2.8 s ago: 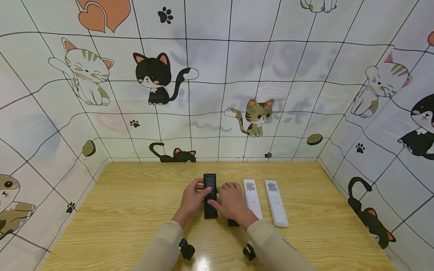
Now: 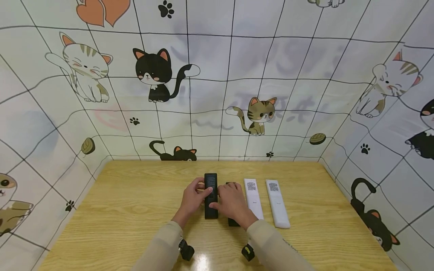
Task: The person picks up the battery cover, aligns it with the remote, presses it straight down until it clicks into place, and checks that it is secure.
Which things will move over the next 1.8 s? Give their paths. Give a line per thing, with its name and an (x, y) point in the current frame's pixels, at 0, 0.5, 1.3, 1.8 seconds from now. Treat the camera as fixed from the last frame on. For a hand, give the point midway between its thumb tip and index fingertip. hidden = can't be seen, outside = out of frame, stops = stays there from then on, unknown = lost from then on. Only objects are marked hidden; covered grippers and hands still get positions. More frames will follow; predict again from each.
black remote control: (211, 196) (211, 196) (212, 197) (212, 205)

